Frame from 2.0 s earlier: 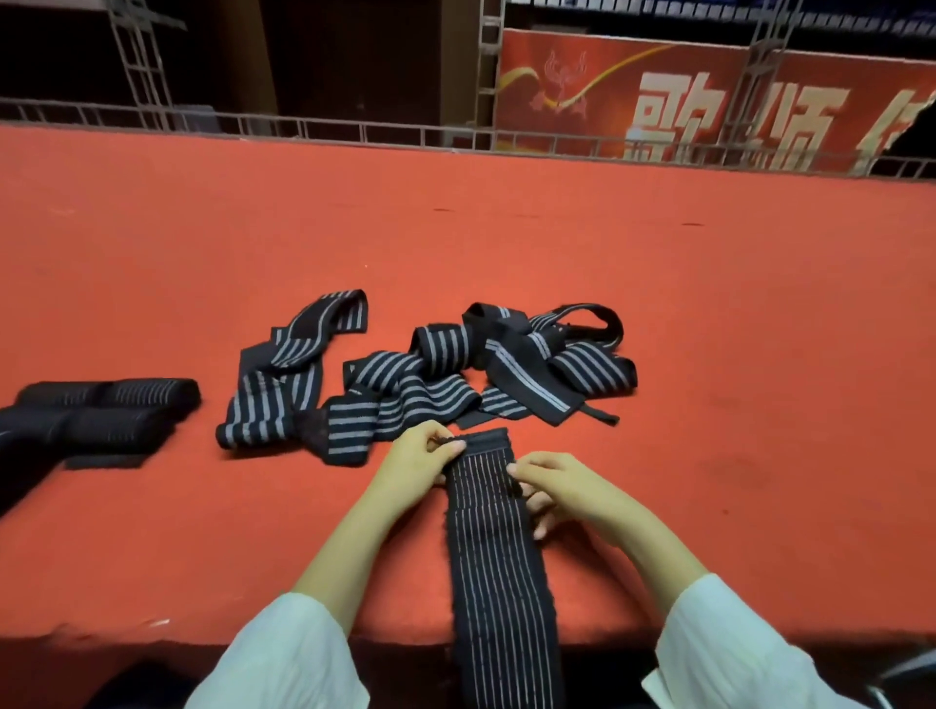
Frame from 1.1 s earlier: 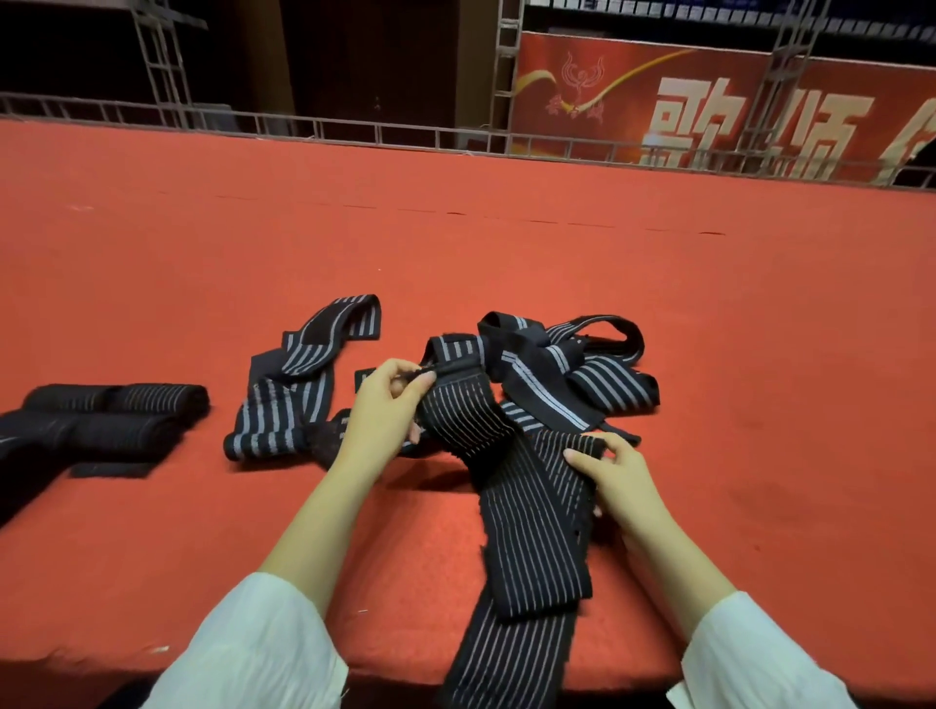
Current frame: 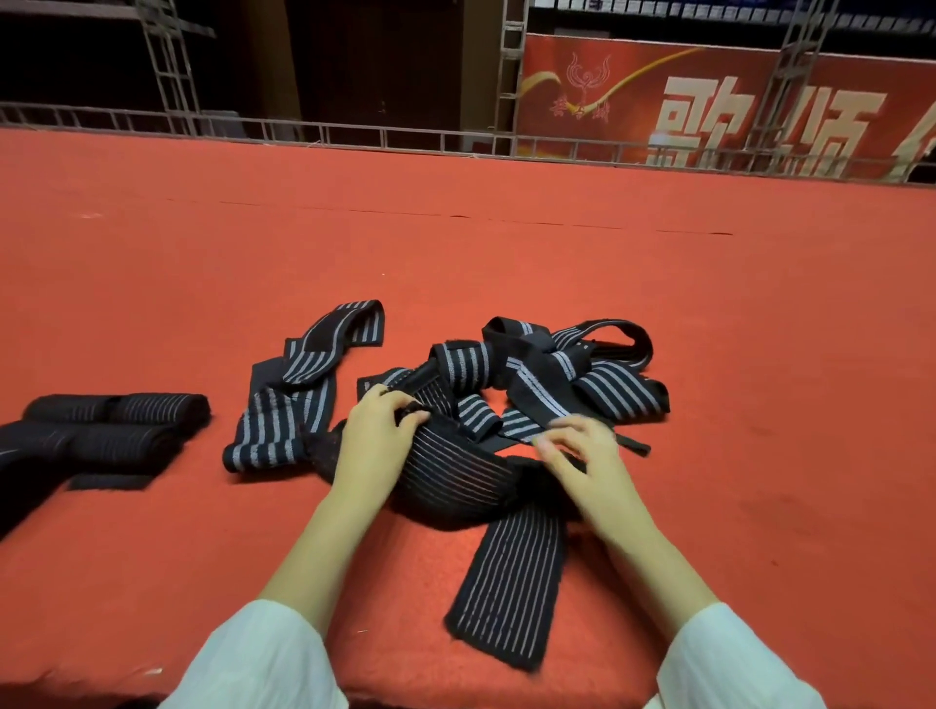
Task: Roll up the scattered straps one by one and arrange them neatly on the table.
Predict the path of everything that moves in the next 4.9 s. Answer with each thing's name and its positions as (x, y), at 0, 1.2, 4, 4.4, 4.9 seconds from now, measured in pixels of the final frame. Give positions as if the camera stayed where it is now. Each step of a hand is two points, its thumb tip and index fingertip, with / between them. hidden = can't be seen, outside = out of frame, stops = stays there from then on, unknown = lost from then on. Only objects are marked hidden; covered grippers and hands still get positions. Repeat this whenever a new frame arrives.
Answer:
black strap with thin white pinstripes: (490, 504) (519, 506) (499, 486) stops
left hand: (421, 406)/(415, 403) (524, 430)/(510, 425) (489, 389)/(492, 393) (484, 386)/(486, 388) (485, 389)/(480, 389)
right hand: (527, 448)/(531, 441) (546, 416)/(538, 433) (518, 405)/(528, 396) (523, 393)/(514, 384) (525, 387)/(525, 384)

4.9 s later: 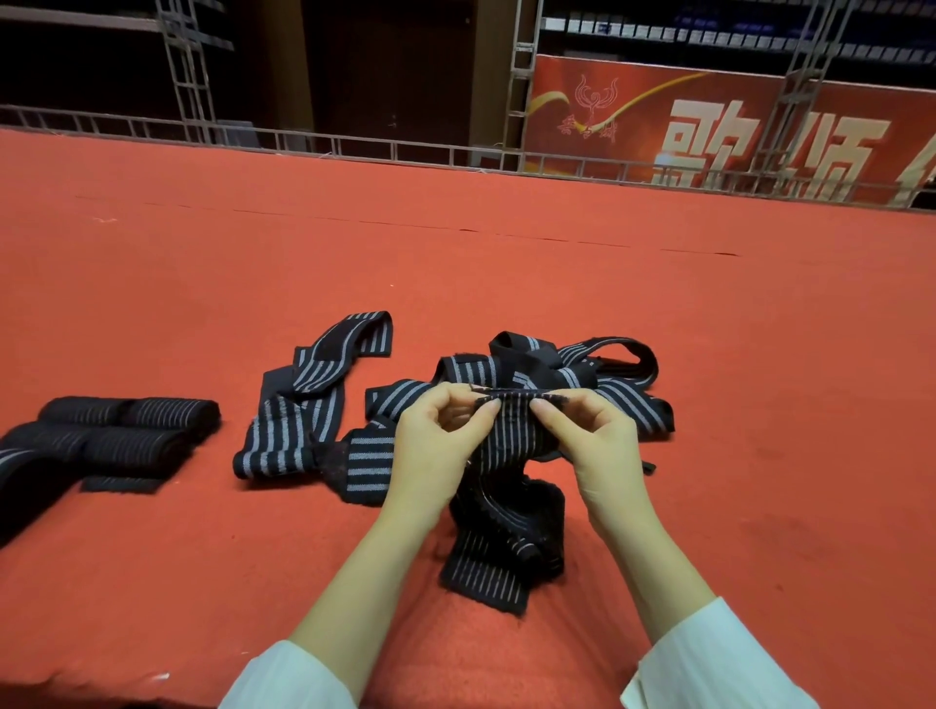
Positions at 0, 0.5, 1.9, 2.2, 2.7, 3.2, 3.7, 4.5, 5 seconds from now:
black strap with thin white pinstripes: (506, 494) (510, 479) (541, 251) (509, 513) (506, 551) (505, 552) (508, 544) (508, 533) (507, 524)
left hand: (495, 404)/(490, 404) (512, 386)/(516, 377) (514, 158)/(527, 173) (482, 502)/(471, 530) (477, 590)/(439, 633) (468, 625)/(456, 635) (480, 660)/(474, 644) (471, 644)/(474, 600) (475, 590)/(469, 581)
right hand: (534, 403)/(534, 400) (544, 375)/(561, 345) (586, 174)/(563, 178) (524, 522)/(523, 541) (525, 607)/(513, 637) (494, 656)/(497, 659) (504, 665)/(500, 663) (502, 645)/(500, 602) (515, 604)/(516, 584)

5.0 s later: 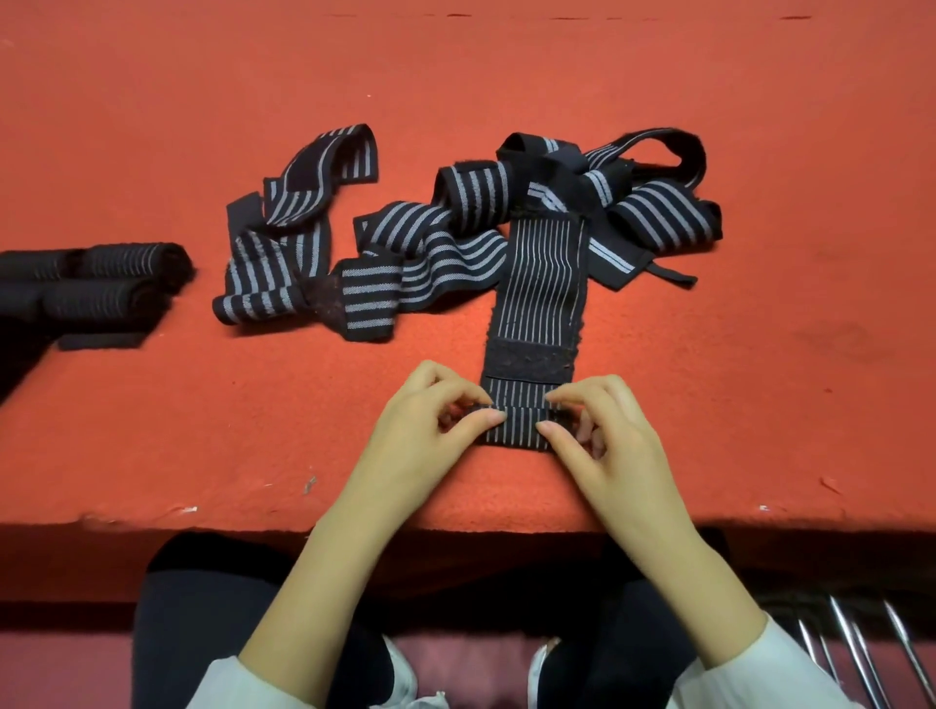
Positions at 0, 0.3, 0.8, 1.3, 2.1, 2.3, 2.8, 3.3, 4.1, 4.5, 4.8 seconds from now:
black strap with thin white pinstripes: (531, 348) (534, 348) (537, 358) (542, 354) (543, 354) (543, 353) (540, 368) (537, 372) (542, 365) stops
left hand: (498, 415)/(492, 407) (509, 441)/(494, 418) (509, 423)/(509, 418) (525, 455)/(522, 404) (532, 408)/(532, 395) (527, 418)/(539, 384) (524, 418)/(518, 391) (524, 310)/(534, 281) (523, 416)/(528, 392) (511, 406)/(526, 388) (526, 415)/(526, 387)
right hand: (543, 425)/(543, 406) (538, 449)/(536, 407) (552, 421)/(561, 421) (542, 449)/(554, 412) (566, 417)/(572, 397) (562, 399)/(573, 390) (560, 426)/(570, 401) (564, 431)/(567, 406) (566, 429)/(568, 408) (566, 426)/(564, 393) (561, 427)/(558, 389)

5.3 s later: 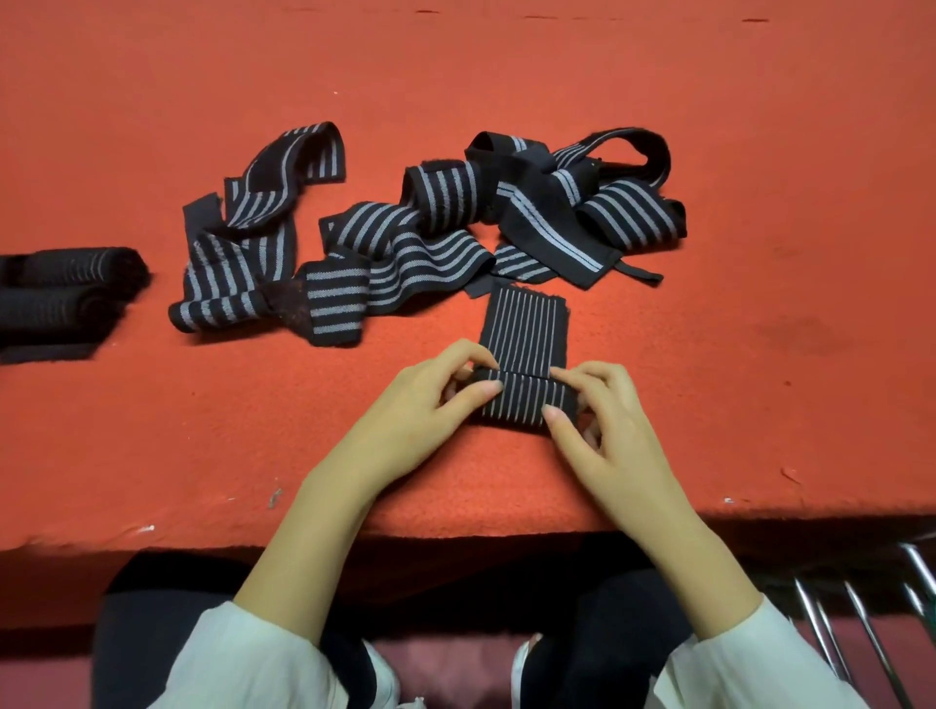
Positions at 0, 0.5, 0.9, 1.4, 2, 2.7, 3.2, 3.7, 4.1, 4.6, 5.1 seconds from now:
black strap with thin white pinstripes: (524, 368) (520, 380) (524, 371) (512, 385) (507, 385) (492, 364) (457, 329) (61, 368) outside outside (20, 336)
left hand: (495, 385)/(499, 372) (509, 413)/(499, 385) (518, 388)/(511, 357) (501, 391)/(505, 359) (497, 396)/(507, 352) (492, 407)/(488, 334) (406, 362)/(428, 280) (87, 403)/(33, 349) (3, 385)/outside (20, 349)/outside outside
right hand: (543, 411)/(545, 369) (548, 407)/(538, 375) (545, 415)/(537, 360) (542, 396)/(541, 369) (535, 393)/(526, 359) (516, 376)/(508, 329) (479, 365)/(480, 311) (143, 386)/(106, 339) (46, 382)/(23, 337) (27, 331)/(65, 260) (44, 333)/(54, 307)

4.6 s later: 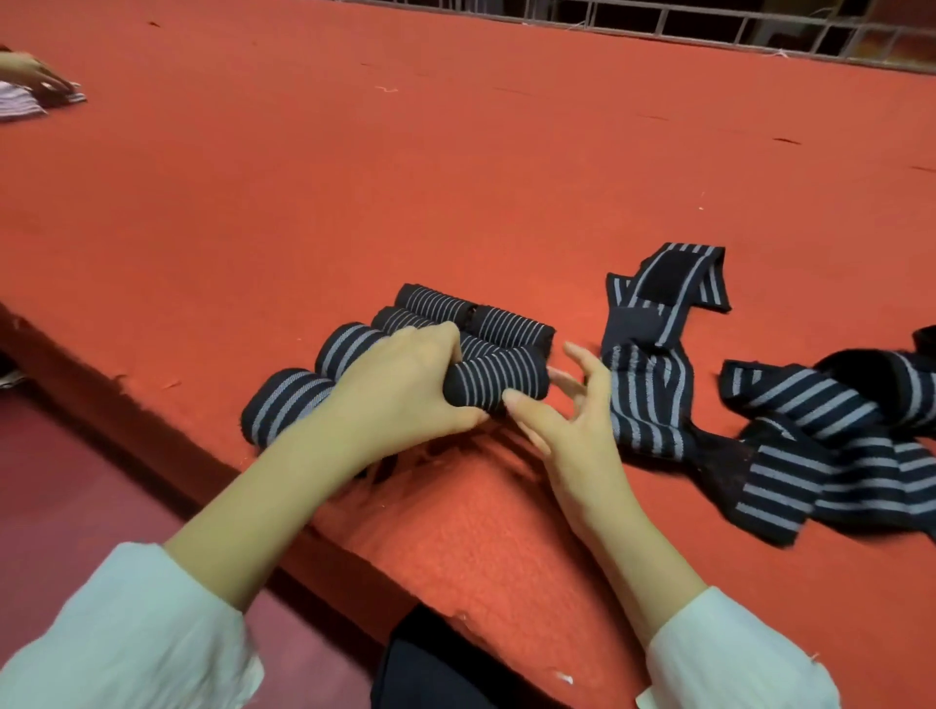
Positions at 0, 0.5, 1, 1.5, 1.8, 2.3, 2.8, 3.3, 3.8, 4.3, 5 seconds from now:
black strap with thin white pinstripes: (496, 377) (512, 407) (476, 438) (464, 397) (464, 399) (471, 405) stops
long black strap with wide gray stripes: (819, 482) (819, 482) (819, 482) (819, 482) (819, 482) (819, 482) (844, 483) (814, 478) (903, 548) outside outside
gray-striped strap with gray end tab: (648, 398) (648, 398) (648, 398) (648, 398) (648, 398) (648, 398) (648, 398) (648, 398) (648, 398) (648, 398) (692, 413)
left hand: (492, 410)/(454, 365) (473, 421)/(511, 343) (444, 454)/(476, 402) (430, 407)/(459, 367) (436, 408)/(458, 364) (462, 369)/(486, 333) (857, 478)/(851, 425) (739, 483)/(773, 450) (830, 547)/(842, 457) (891, 524)/(890, 468) (790, 500)/(790, 470)
right hand: (505, 398)/(551, 345) (513, 404)/(522, 379) (502, 476)/(497, 421) (483, 429)/(497, 389) (473, 429)/(494, 389) (534, 411)/(537, 378) (899, 511)/(886, 442) (911, 521)/(865, 488) outside (868, 538)/(870, 463) (788, 505)/(782, 490)

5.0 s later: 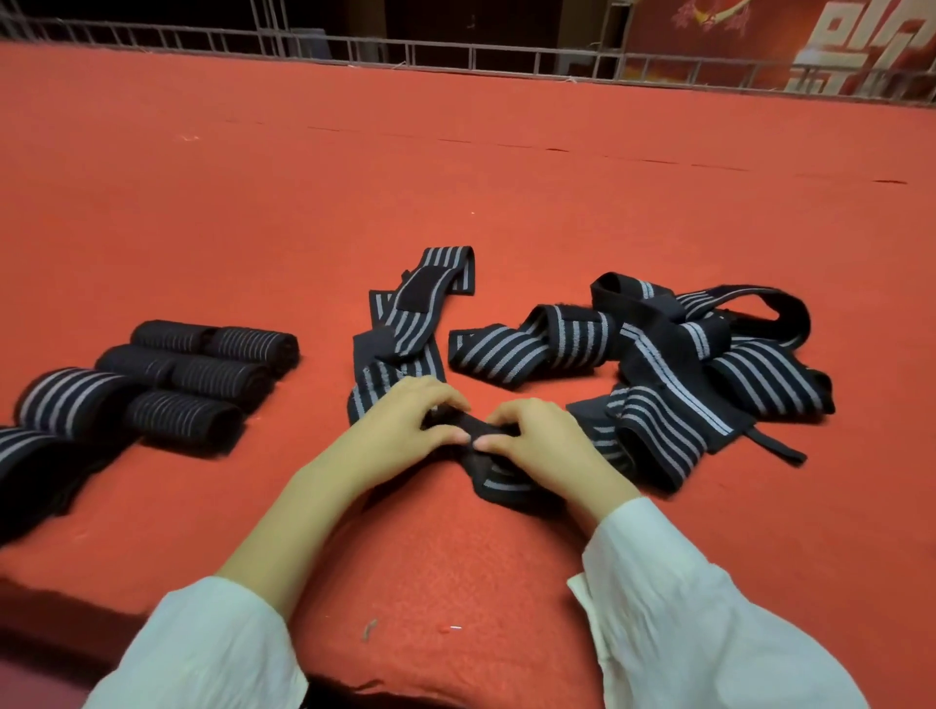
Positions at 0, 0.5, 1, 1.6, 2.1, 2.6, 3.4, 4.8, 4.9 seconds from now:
long black strap with wide gray stripes: (585, 446) (566, 455) (682, 474) hidden hidden (689, 655) (507, 453) stops
gray-striped strap with gray end tab: (383, 380) (392, 401) (392, 401) (392, 401) (392, 401) (392, 401) (392, 401) (386, 427) (386, 428)
left hand: (469, 430)/(473, 408) (471, 396)/(459, 390) (643, 281)/(645, 280) unknown
right hand: (470, 435)/(477, 425) (517, 399)/(512, 399) (655, 330)/(641, 319) unknown

